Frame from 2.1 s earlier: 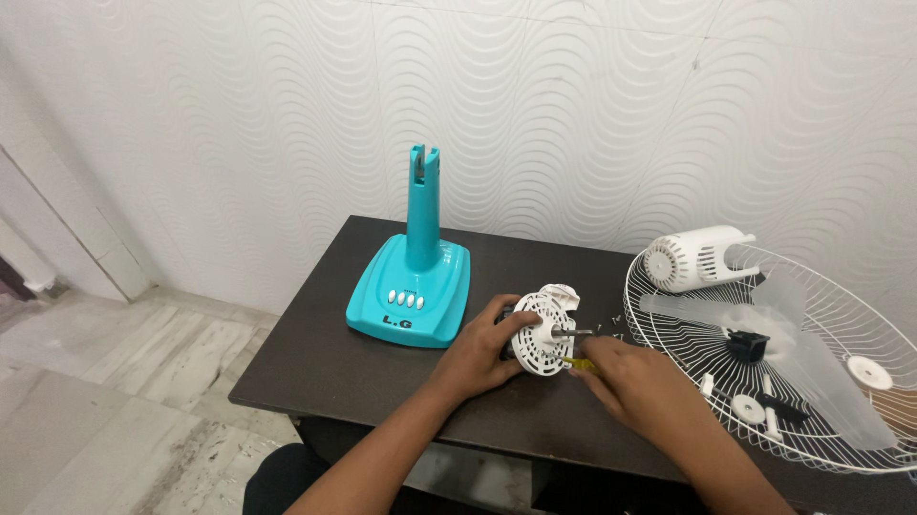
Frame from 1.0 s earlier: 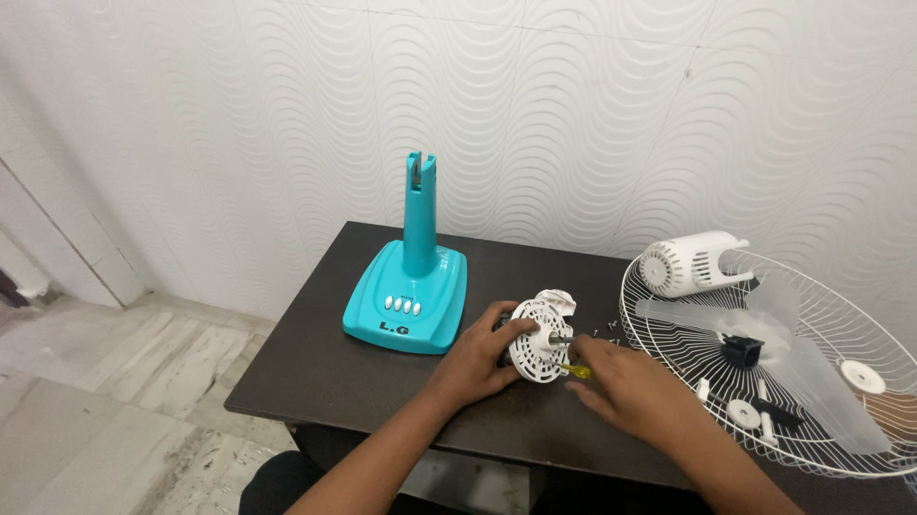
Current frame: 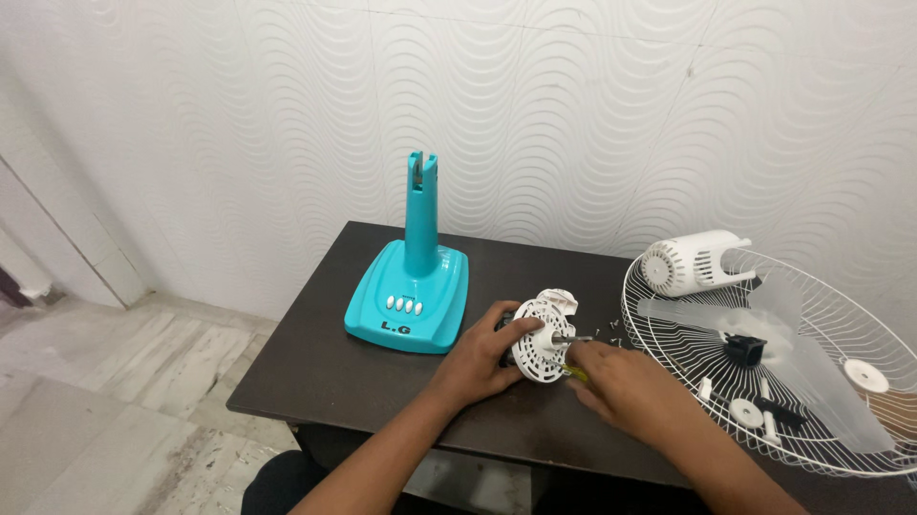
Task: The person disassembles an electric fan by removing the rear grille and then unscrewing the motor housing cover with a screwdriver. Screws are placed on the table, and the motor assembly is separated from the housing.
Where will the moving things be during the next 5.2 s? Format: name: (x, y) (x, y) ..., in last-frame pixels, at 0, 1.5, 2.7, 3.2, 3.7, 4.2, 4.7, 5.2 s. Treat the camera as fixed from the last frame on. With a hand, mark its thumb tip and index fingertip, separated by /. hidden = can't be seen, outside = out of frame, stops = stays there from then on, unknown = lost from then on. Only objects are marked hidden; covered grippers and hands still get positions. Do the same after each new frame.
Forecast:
fan motor with white slotted cover: (540, 340) (538, 337) (540, 341) (528, 328) (520, 323) (524, 326) stops
yellow-handled screwdriver: (576, 373) (572, 365) (580, 364) (612, 392) (591, 395) stops
left hand: (533, 372)/(541, 322) (530, 368)/(539, 322) (531, 372)/(542, 326) (524, 361)/(523, 310) (522, 358)/(514, 307) (523, 359)/(518, 308) stops
right hand: (569, 383)/(575, 367) (576, 383)/(577, 363) (578, 363)/(584, 371) (614, 404)/(615, 385) (610, 384)/(609, 368) (597, 370)/(600, 351) (602, 372)/(594, 354) (595, 366)/(591, 355)

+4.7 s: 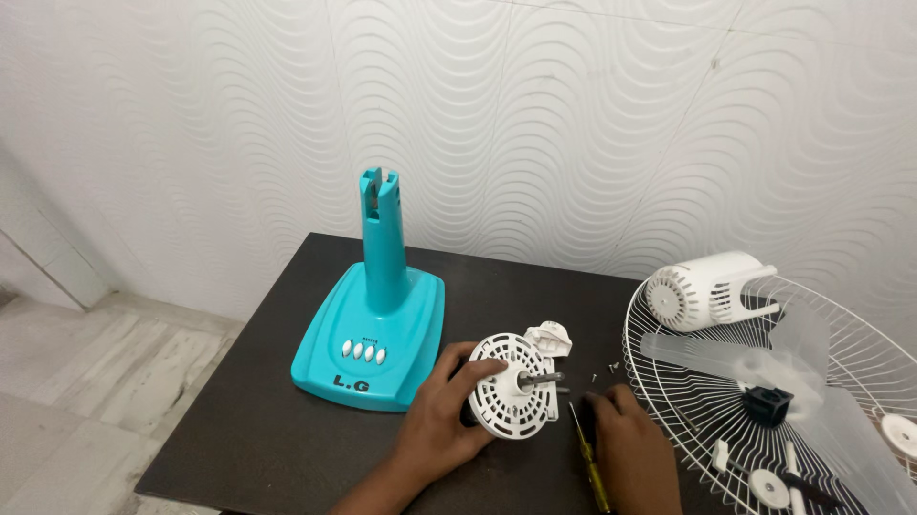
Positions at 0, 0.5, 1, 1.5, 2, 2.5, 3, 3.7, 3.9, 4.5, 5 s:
right hand: (602, 421)/(592, 397) (594, 416)/(589, 401) (676, 451)/(675, 435) (645, 487)/(625, 454) (622, 390)/(615, 372) (637, 299)/(613, 277) (606, 305)/(585, 291) (616, 310)/(613, 314) (607, 316)/(604, 319) (590, 331)/(593, 323) (575, 320)/(575, 310)

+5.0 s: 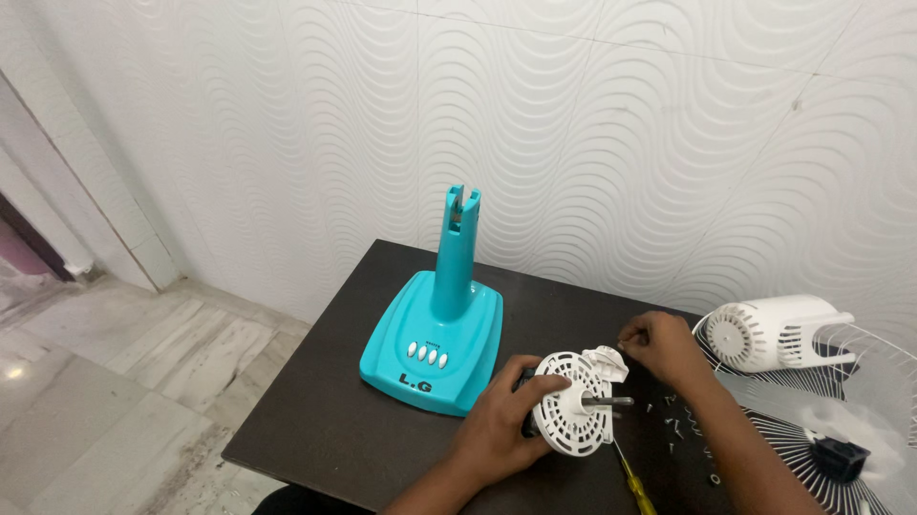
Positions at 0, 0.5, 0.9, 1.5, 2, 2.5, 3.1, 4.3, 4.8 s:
fan motor with white slotted cover: (570, 403) (571, 405) (573, 405) (574, 411) (572, 410) (572, 409) (572, 407) (555, 393) (557, 396)
small metal screw: hidden hidden hidden hidden hidden (646, 352) (625, 344) (637, 350) (637, 350)
left hand: (569, 443)/(568, 381) (568, 443)/(569, 382) (569, 442)/(570, 383) (568, 449)/(573, 390) (569, 450)/(575, 389) (567, 446)/(572, 388) (566, 445)/(570, 386) (559, 433)/(544, 368) (565, 435)/(527, 344)
right hand: (624, 346)/(624, 336) (624, 344)/(621, 337) (670, 367)/(659, 361) (672, 426)/(665, 420) (665, 427)/(648, 408) (653, 354)/(646, 344) (636, 348)/(627, 340) (680, 481)/(664, 447) (677, 468)/(661, 450)

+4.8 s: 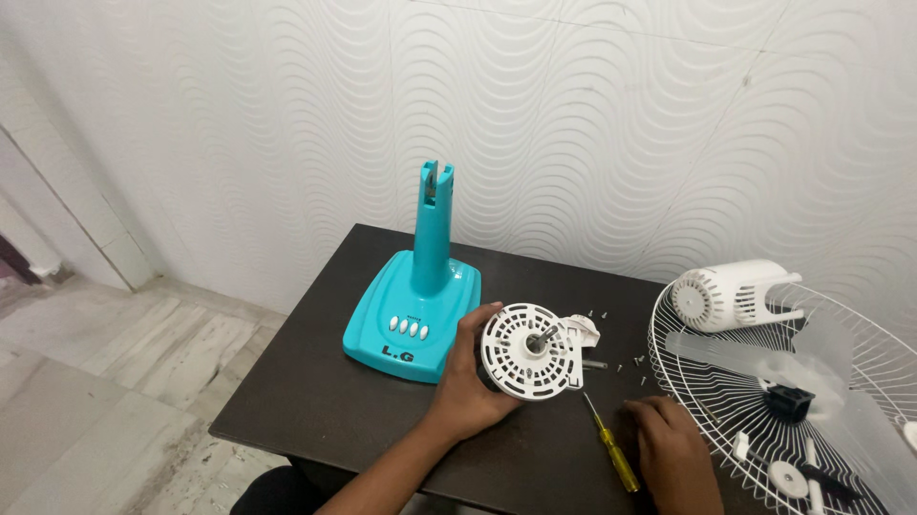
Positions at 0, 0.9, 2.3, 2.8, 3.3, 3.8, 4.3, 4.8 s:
fan motor with white slotted cover: (527, 352) (534, 359) (553, 382) (548, 386) (536, 380) (538, 381) (539, 383) (529, 369)
small metal screw: hidden hidden (621, 367) (598, 389) (589, 400) (566, 369) (559, 366) (556, 372)
left hand: (535, 388)/(498, 305) (535, 393)/(507, 321) (543, 408)/(547, 348) (539, 413)/(540, 361) (536, 410)/(520, 349) (542, 410)/(522, 352) (539, 409)/(526, 349) (536, 399)/(502, 335)
right hand: (642, 419)/(629, 404) (637, 430)/(628, 410) (624, 381)/(625, 369) (604, 404)/(602, 388) (594, 408)/(589, 391) (572, 381)/(569, 363) (565, 372)/(562, 363) (567, 381)/(563, 364)

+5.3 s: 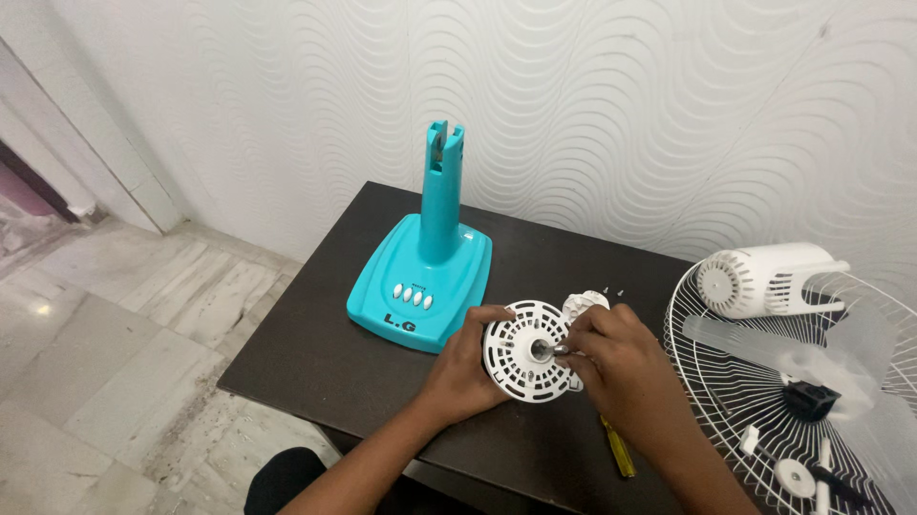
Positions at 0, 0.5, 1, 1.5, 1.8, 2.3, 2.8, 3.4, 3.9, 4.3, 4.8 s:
right hand: (561, 363)/(565, 346) (569, 356)/(562, 346) (562, 360)/(565, 354) (562, 359)/(563, 353) (563, 361)/(562, 353) (562, 361)/(572, 351) (562, 368)/(564, 349) (563, 370)/(567, 349) (560, 368)/(563, 349) (558, 367)/(564, 350) (573, 367)/(596, 341)

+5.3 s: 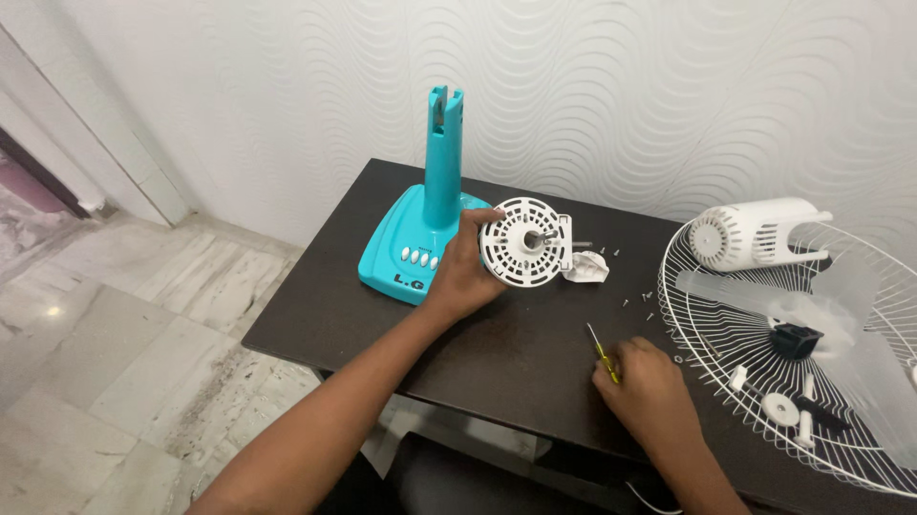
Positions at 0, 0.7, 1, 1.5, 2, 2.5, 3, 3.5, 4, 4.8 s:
fan motor with white slotted cover: (523, 242) (538, 274) stops
yellow-handled screwdriver: (609, 366) (611, 287) (604, 286) (599, 281) (591, 278) (592, 271) (597, 273) (589, 270) stops
left hand: (523, 271)/(498, 214) (528, 299)/(520, 247) stops
right hand: (599, 363)/(613, 359) (606, 306)/(603, 286) (603, 308)/(603, 289) (597, 304)/(597, 287) (592, 292)/(599, 284) (588, 289)/(612, 282) (594, 296)/(613, 272) (588, 290)/(608, 282) (586, 294)/(610, 291) (587, 295)/(604, 284)

